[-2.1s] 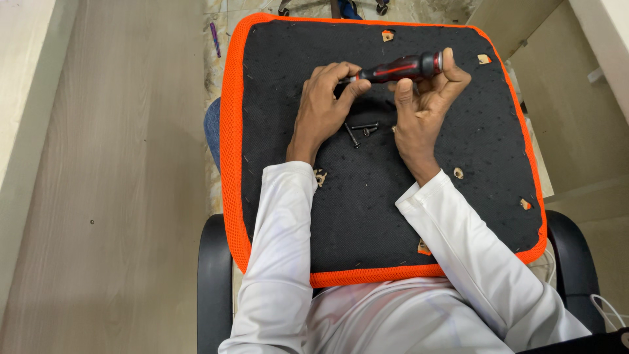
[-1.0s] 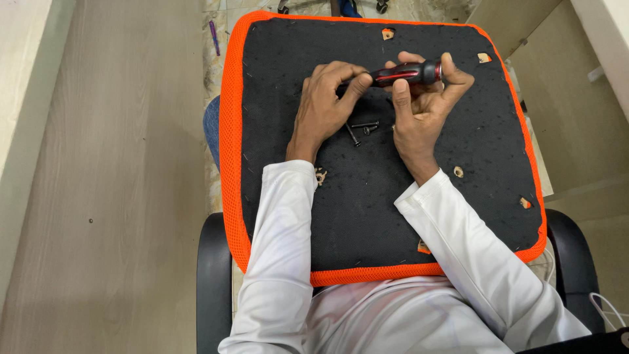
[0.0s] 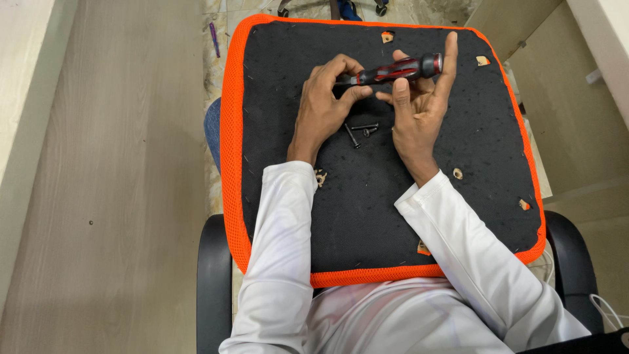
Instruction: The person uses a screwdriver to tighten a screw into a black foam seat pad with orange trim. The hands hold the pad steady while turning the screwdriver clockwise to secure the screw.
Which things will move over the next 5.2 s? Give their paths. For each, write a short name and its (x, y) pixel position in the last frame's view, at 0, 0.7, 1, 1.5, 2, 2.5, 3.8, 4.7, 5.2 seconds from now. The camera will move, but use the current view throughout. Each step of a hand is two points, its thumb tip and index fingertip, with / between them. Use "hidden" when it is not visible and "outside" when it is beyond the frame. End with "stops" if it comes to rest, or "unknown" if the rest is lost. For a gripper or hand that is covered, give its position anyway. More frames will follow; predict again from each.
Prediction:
red and black screwdriver: (393, 72) (392, 73) (392, 73) (392, 76) (392, 80) (393, 76) (394, 80) stops
left hand: (373, 89)/(360, 77) (370, 83)/(365, 73) (370, 84)/(363, 73) (375, 94)/(366, 77) (375, 99)/(362, 79) (372, 81)/(367, 76) (378, 90)/(367, 77) (378, 102)/(365, 83) (376, 101)/(364, 81)
right hand: (400, 79)/(452, 47) (397, 79)/(444, 47) (396, 81)/(451, 50) (397, 90)/(448, 52) (393, 91)/(443, 56) (396, 84)/(435, 54) (395, 88)/(437, 55) (390, 89)/(424, 59) (387, 88)/(428, 60)

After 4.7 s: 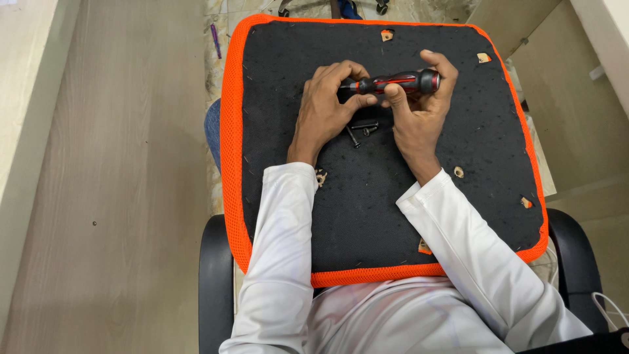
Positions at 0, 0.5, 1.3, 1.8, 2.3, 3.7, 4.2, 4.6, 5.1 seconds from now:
left hand: (376, 101)/(363, 83) (375, 100)/(363, 81) (373, 86)/(365, 79) (377, 88)/(365, 75) (376, 89)/(366, 79) (380, 93)/(364, 75) (380, 96)/(361, 77) (368, 76)/(364, 78) (376, 89)/(361, 82)
right hand: (389, 89)/(422, 58) (385, 88)/(426, 59) (393, 86)/(433, 57) (394, 85)/(438, 52) (393, 85)/(433, 56) (393, 85)/(437, 51) (394, 86)/(441, 52) (389, 91)/(441, 56) (390, 87)/(435, 56)

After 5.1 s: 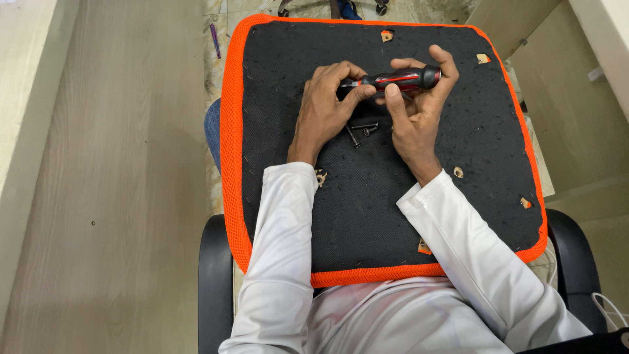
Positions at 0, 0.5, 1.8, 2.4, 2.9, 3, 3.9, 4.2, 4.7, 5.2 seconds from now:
left hand: (377, 89)/(362, 82) (378, 93)/(360, 79) (373, 95)/(362, 75) (371, 87)/(363, 75) (372, 88)/(361, 78) (370, 80)/(365, 77) (376, 94)/(360, 75) (369, 77)/(364, 75) (370, 81)/(363, 78) (372, 87)/(361, 78)

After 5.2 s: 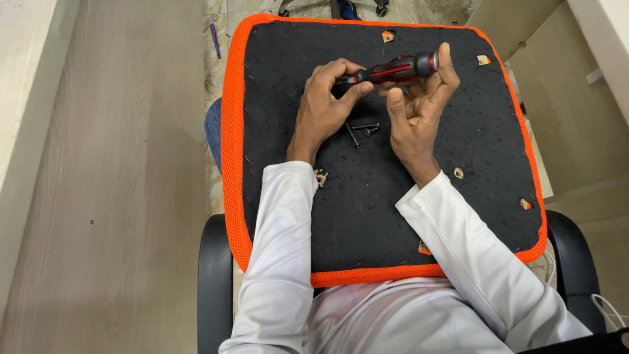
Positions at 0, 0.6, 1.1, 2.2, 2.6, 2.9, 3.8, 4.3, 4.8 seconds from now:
right hand: (392, 93)/(445, 60) (406, 83)/(440, 66) (393, 89)/(435, 68) (394, 87)/(438, 66) (390, 89)/(442, 61) (395, 86)/(443, 59) (402, 84)/(440, 69) (397, 86)/(436, 72) (392, 87)/(437, 68)

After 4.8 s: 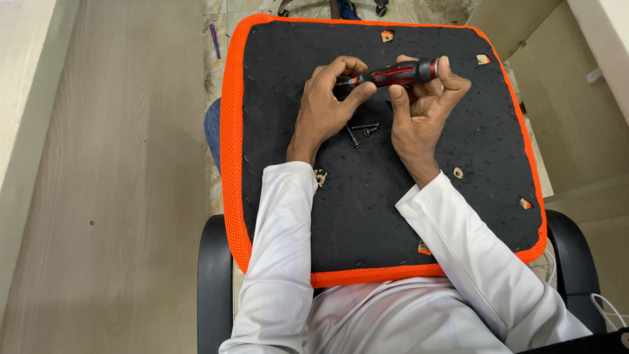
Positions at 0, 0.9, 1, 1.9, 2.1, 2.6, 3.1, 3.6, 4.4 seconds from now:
left hand: (377, 90)/(362, 75) (377, 89)/(360, 80) (376, 86)/(361, 79) (361, 70)/(361, 82) (365, 75)/(363, 81) (367, 76)/(362, 85) (380, 93)/(365, 78) (379, 91)/(365, 81) (372, 78)/(365, 79)

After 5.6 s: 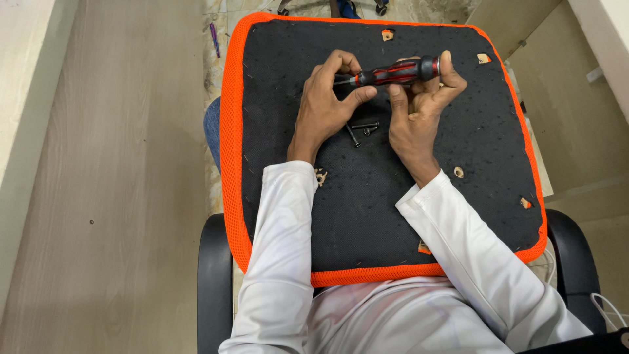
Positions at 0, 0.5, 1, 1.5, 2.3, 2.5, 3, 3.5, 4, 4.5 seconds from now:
left hand: (379, 93)/(358, 74) (378, 88)/(362, 80) (370, 76)/(363, 81) (365, 73)/(361, 84) (381, 96)/(361, 76) (379, 89)/(362, 76) (376, 91)/(363, 79) (377, 91)/(363, 79) (379, 97)/(362, 80) (378, 91)/(359, 71)
right hand: (388, 86)/(440, 64) (387, 88)/(438, 60) (391, 86)/(443, 58) (398, 84)/(440, 61) (396, 86)/(438, 69) (395, 88)/(438, 65) (392, 90)/(442, 66) (390, 90)/(439, 68) (392, 87)/(438, 66) (406, 84)/(439, 62)

